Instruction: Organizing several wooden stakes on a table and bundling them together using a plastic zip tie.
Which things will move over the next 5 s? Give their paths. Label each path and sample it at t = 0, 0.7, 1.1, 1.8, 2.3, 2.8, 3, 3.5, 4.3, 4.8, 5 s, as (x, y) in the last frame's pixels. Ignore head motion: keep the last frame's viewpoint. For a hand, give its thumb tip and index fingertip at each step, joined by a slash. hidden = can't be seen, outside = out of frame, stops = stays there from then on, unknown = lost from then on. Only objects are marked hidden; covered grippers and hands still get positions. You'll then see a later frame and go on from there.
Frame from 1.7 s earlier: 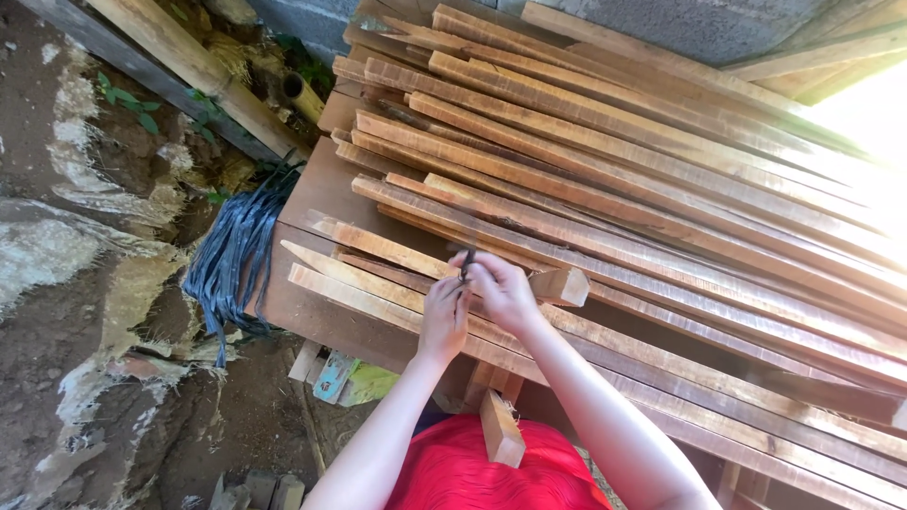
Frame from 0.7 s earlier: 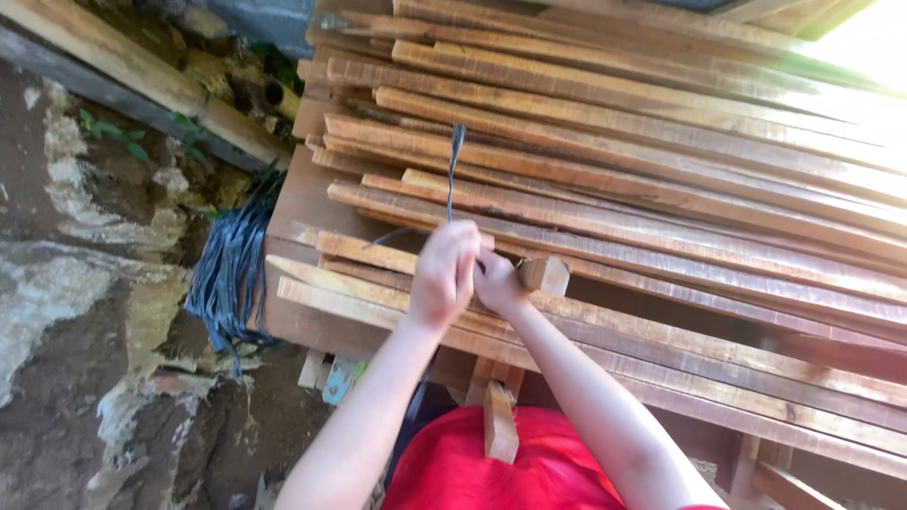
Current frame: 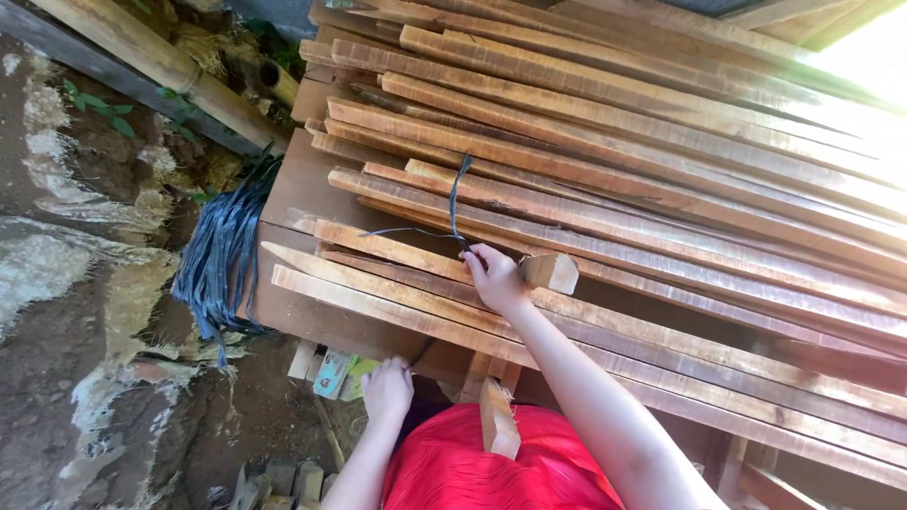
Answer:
dark plastic tie strap: (465, 252) (468, 250) (454, 280) (453, 263) (452, 283) (453, 286) (452, 287) (450, 292) (463, 279) stops
bundle of wooden stakes: (581, 350) (581, 350) (581, 350) (581, 350) (581, 350) (581, 350) (581, 350) (581, 350) (581, 350) (561, 345) (560, 350)
left hand: (408, 370)/(404, 365) (441, 333)/(439, 337) (448, 307)/(450, 303) (471, 243)/(462, 230) (468, 281)/(460, 282) (468, 292)/(455, 292) (456, 286)/(455, 286) (451, 284)/(447, 282) (451, 310)/(447, 314) (454, 290)/(453, 302) (451, 299)/(444, 308)
right hand: (467, 255)/(464, 255) (472, 255)/(470, 239) (470, 266)/(464, 263) (460, 276)/(458, 271) (462, 262)/(466, 258) (466, 287)/(462, 276) (469, 284)/(464, 284) (458, 289)/(450, 272) (470, 253)/(468, 264) (463, 258)/(460, 269) (463, 266)/(459, 277)

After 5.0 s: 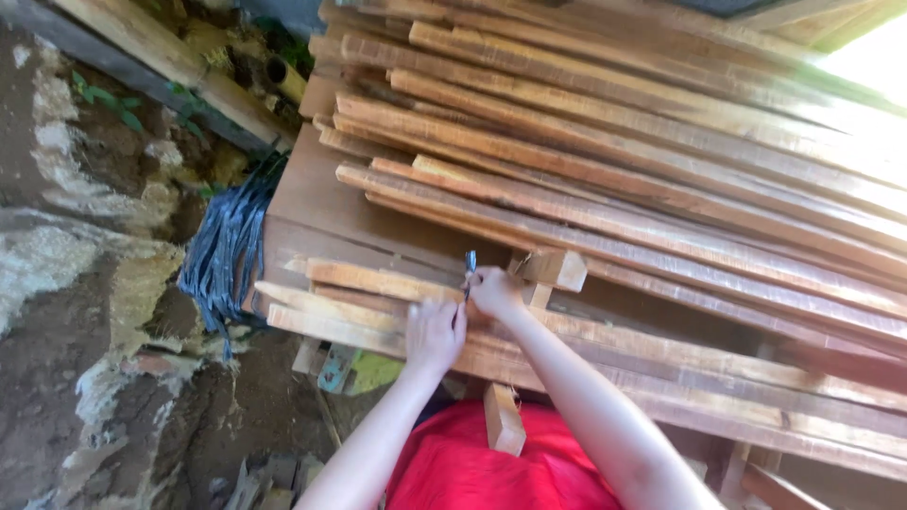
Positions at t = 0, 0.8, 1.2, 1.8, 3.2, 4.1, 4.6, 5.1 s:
dark plastic tie strap: (466, 290) (468, 298) (467, 312) (467, 313) (466, 321) (468, 291) (472, 293) (475, 309)
left hand: (461, 311)/(453, 320) (462, 311)/(455, 308) (461, 330)/(456, 330) (459, 345)/(461, 363) (447, 346)/(454, 366) (466, 307)/(463, 306) (474, 319)/(465, 323) (470, 316)/(469, 336)

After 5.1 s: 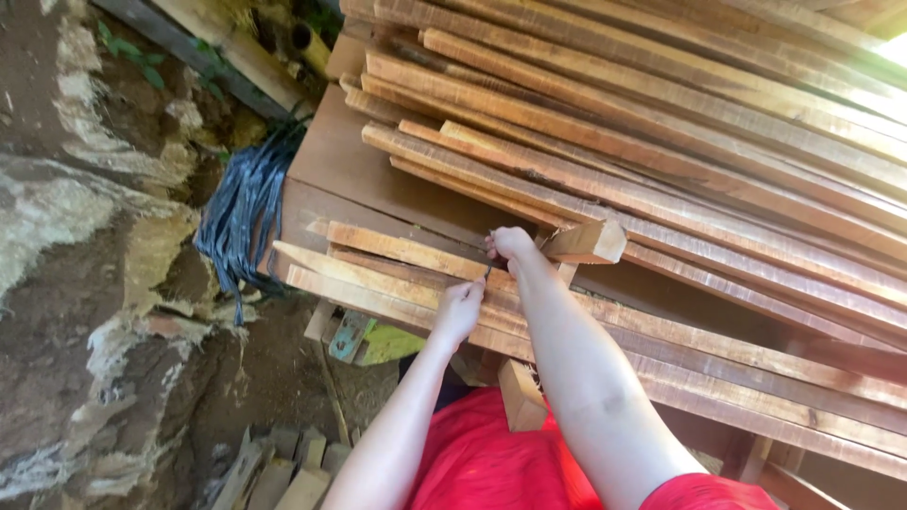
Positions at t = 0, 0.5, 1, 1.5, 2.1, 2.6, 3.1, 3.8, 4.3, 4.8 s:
dark plastic tie strap: (486, 275) (485, 279) (485, 276) (488, 271) (494, 272) (478, 289) (489, 294) (483, 303) (484, 301) (484, 282)
bundle of wooden stakes: (590, 337) (585, 334) (586, 329) (585, 323) (597, 324) (588, 337) (597, 358) (586, 342) (590, 347) (601, 328)
left hand: (482, 280)/(479, 300) (479, 286)/(477, 304) (478, 283)/(478, 303) (483, 279)/(483, 299) (488, 282)/(486, 302) (473, 274)/(477, 299) (478, 306)/(492, 323) (462, 345)/(463, 380) (457, 348)/(455, 376) (456, 194)/(453, 212)
right hand: (495, 231)/(488, 239) (492, 236)/(485, 244) (496, 233)/(488, 240) (499, 242)/(491, 250) (499, 233)/(496, 242) (478, 248)/(476, 259) (485, 254)/(483, 266) (491, 239)/(487, 249) (499, 236)/(493, 247) (484, 234)/(482, 253)

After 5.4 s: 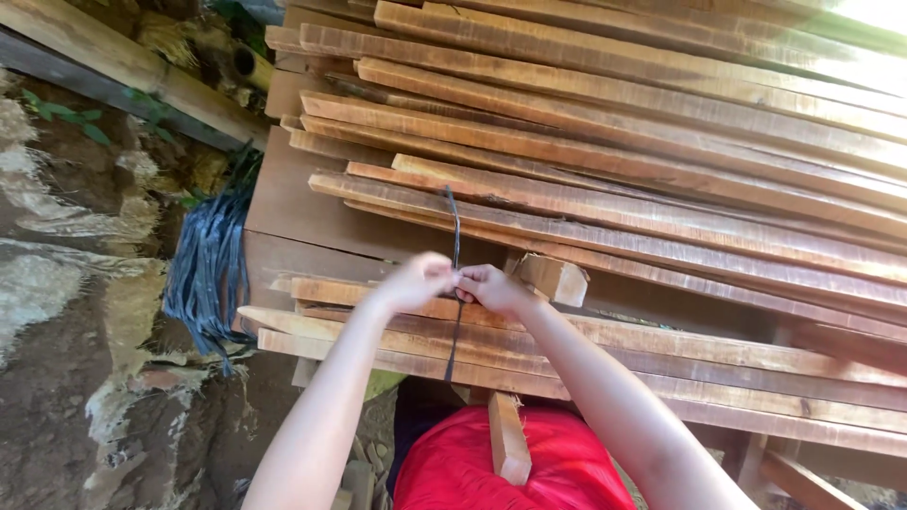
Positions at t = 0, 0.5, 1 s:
left hand: (455, 263)/(456, 269) (443, 289)/(437, 292) (437, 286)/(433, 289)

